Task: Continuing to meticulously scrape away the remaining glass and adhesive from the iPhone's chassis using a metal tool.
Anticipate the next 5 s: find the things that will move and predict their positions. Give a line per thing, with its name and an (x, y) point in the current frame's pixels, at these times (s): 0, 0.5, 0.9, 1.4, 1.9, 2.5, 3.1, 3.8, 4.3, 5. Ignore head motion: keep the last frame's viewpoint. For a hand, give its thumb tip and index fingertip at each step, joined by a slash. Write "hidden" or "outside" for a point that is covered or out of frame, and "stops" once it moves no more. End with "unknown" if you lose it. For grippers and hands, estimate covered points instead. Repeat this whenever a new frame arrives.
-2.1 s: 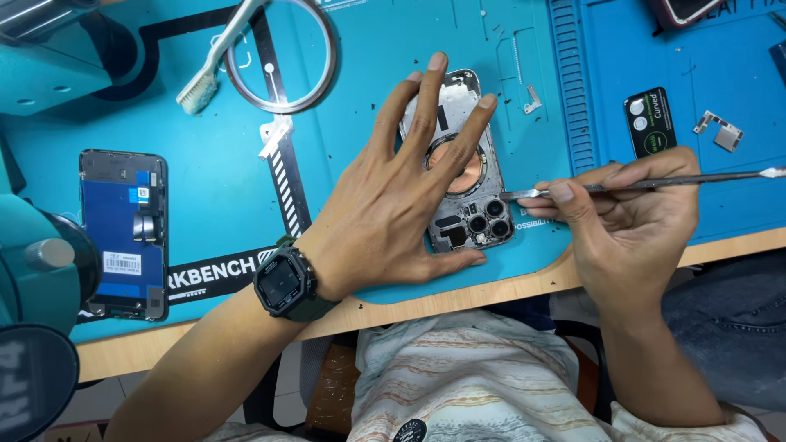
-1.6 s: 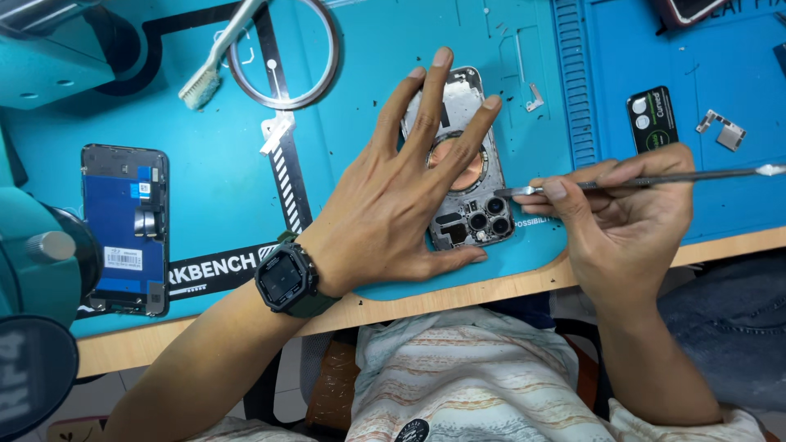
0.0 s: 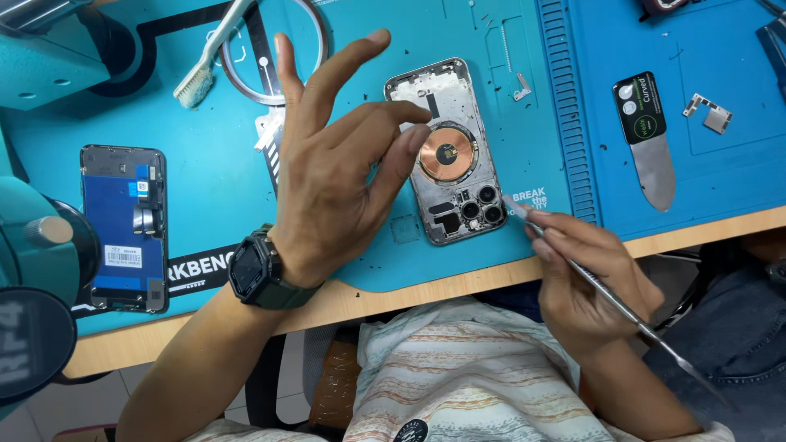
long metal scraping tool: (614, 298) (588, 320) (566, 316) (548, 316) (539, 316) (540, 317) (537, 321) (534, 317) (535, 320) (574, 146)
left hand: (419, 127)/(400, 158) (501, 270)/(456, 72) (484, 254)/(443, 57) (487, 254)/(444, 66) (484, 257)/(446, 66) (484, 257)/(446, 69) (483, 255)/(447, 71) (483, 257)/(445, 67) stops
right hand: (540, 238)/(550, 236) (519, 248)/(534, 246) (515, 247)/(527, 235) (504, 235)/(510, 245) (503, 235)/(507, 249) (507, 240)/(508, 251) (501, 232)/(503, 244) (507, 239)/(504, 255) (507, 250)/(503, 250) (567, 188)/(598, 161)

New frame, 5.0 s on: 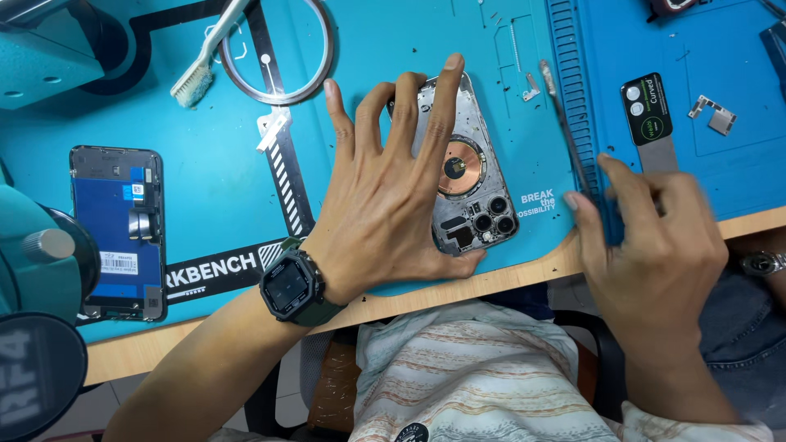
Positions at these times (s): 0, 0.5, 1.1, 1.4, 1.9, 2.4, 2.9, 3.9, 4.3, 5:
right hand: (573, 189)/(604, 162) (516, 201)/(529, 219) (515, 195)/(530, 212) (509, 182)/(524, 198) (507, 179)/(521, 195) (503, 164)/(519, 183) (500, 165)/(517, 182) (472, 116)/(501, 127) (463, 99)/(493, 108) (581, 154)/(563, 135)

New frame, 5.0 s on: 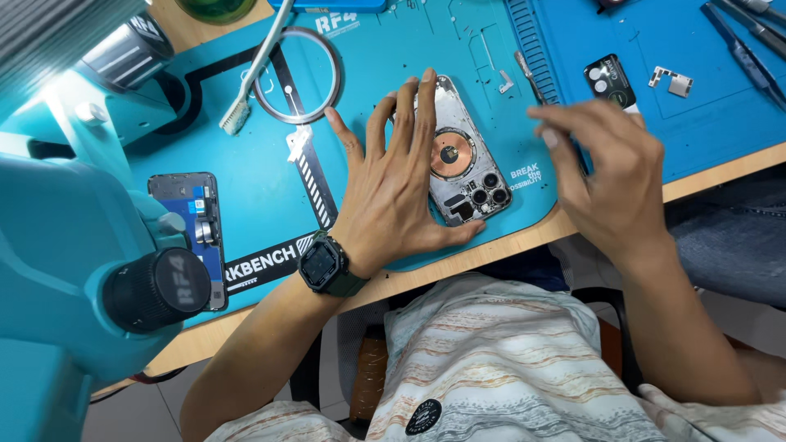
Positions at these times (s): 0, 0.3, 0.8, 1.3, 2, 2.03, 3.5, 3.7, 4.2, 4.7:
long metal scraping tool: (551, 124) (551, 124) (551, 124) (551, 124) (551, 124) (551, 124) (580, 162) (582, 165) (575, 188) (572, 131)
left hand: (488, 225)/(429, 82) (491, 225)/(427, 81) (497, 228)/(424, 86) (497, 228)/(426, 86) (497, 226)/(423, 90) (497, 227)/(423, 89) stops
right hand: (548, 128)/(531, 114) (503, 229)/(505, 186) (522, 201)/(511, 206) (519, 213)/(502, 211) (525, 204)/(511, 208) (523, 207)/(509, 209) (538, 184)/(553, 167) (538, 190)/(548, 174) (524, 210)/(525, 190) (512, 177)/(521, 160)

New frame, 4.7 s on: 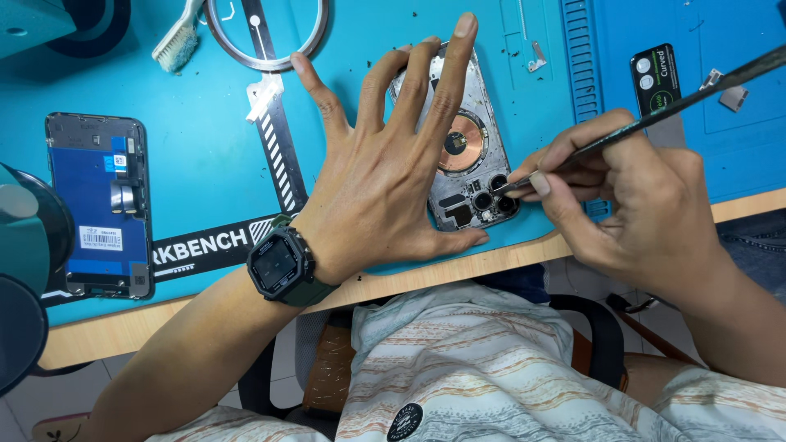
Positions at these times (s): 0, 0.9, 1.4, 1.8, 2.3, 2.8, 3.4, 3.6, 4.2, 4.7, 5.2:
long metal scraping tool: (629, 129) (609, 211) (634, 171) (637, 172) (634, 162) (645, 205) (637, 217) (646, 189) (504, 338) (536, 314) (649, 197)
right hand: (535, 176)/(551, 157) (531, 213)/(538, 199) (541, 188)/(554, 177) (532, 190)/(548, 186) (538, 182)/(553, 175) (541, 201)/(557, 197) (539, 207)/(552, 197) (535, 200)/(550, 193) (489, 248)/(487, 251) (497, 257)/(497, 257) (567, 217)/(574, 201)

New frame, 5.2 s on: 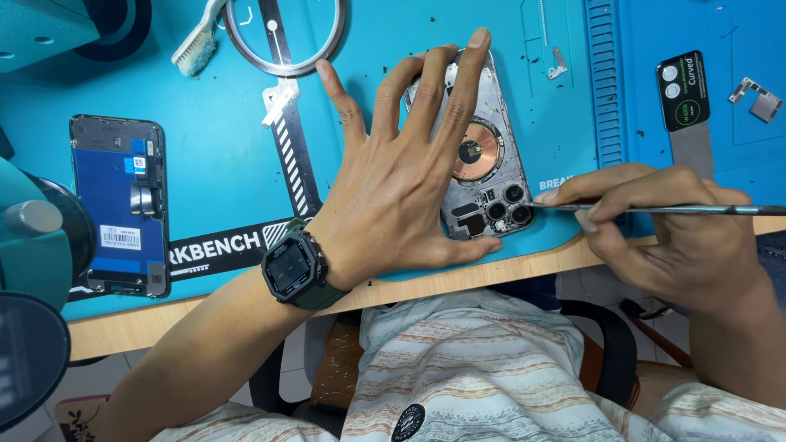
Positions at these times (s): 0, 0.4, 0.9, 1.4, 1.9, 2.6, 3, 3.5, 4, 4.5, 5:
long metal scraping tool: (669, 210) (653, 171) (650, 177) (647, 220) (645, 240) (628, 299) (626, 300) (651, 258) (650, 202) (660, 231) (642, 280)
left hand: (516, 246)/(478, 49) (514, 251)/(475, 53) (509, 253)/(477, 56) (508, 258)/(476, 59) (503, 257)/(472, 56) (503, 252)/(470, 52) (508, 254)/(471, 54) (504, 254)/(470, 58) (500, 254)/(472, 59) (508, 252)/(475, 56) (509, 248)/(474, 51)
right hand: (582, 228)/(591, 212) (580, 196)/(589, 190) (590, 203)/(598, 192) (599, 239)/(597, 225) (584, 255)/(590, 241) (559, 277)/(551, 227) (567, 275)/(560, 255) (588, 266)/(599, 233) (591, 208)/(628, 195) (603, 253)/(612, 228) (588, 273)/(549, 229)

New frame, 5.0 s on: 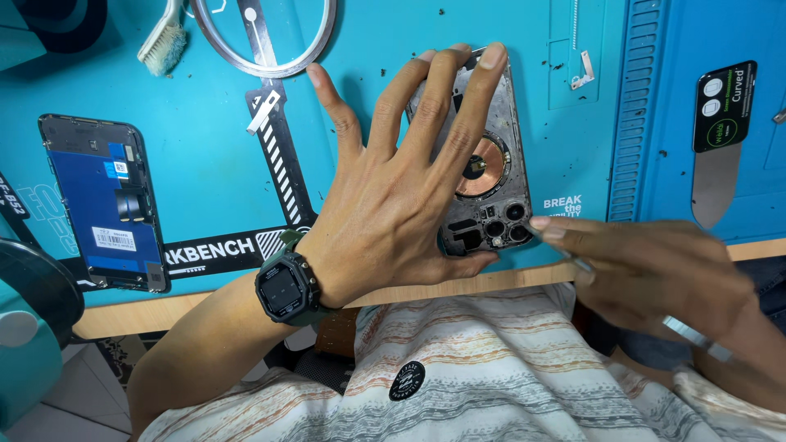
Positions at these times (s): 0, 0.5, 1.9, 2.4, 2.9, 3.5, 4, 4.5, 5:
long metal scraping tool: (639, 301) (666, 281) (648, 253) (618, 265) (668, 296) (670, 288) (572, 339) (543, 343) (624, 299)
left hand: (509, 262)/(491, 65) (501, 261)/(491, 63) (507, 257)/(491, 66) (515, 260)/(491, 64) (528, 235)/(466, 53) (518, 252)/(478, 66) (519, 250)/(469, 66) (524, 250)/(470, 68) (518, 252)/(478, 73)
right hand: (586, 284)/(554, 236) (591, 278)/(580, 260) (559, 272)/(562, 236) (547, 243)/(555, 255) (605, 247)/(595, 260) (565, 240)/(554, 248) (516, 269)/(533, 261) (510, 260)/(513, 264) (540, 272)/(524, 245)

